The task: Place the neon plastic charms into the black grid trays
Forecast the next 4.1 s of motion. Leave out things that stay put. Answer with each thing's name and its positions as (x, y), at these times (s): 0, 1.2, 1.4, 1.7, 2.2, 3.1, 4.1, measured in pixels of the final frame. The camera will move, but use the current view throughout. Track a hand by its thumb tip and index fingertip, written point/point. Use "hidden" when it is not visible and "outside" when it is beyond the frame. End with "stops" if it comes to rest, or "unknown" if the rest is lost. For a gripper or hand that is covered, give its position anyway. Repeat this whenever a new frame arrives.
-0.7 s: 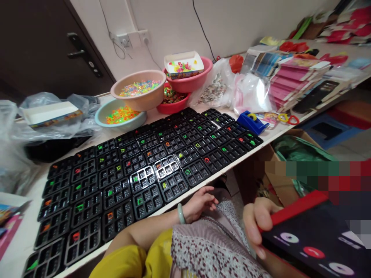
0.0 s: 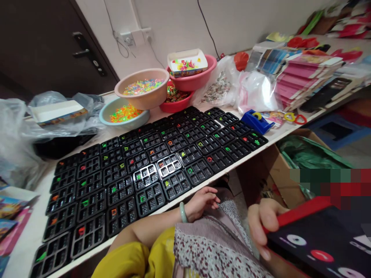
smartphone in red case: (326, 239) (319, 238) (318, 238) (319, 239) (317, 239) (312, 236) hidden
right hand: (290, 260)/(272, 227) (281, 223)/(271, 231) (285, 222)/(274, 230) (287, 222)/(274, 233) (286, 227)/(272, 235) (279, 222)/(268, 230) unknown

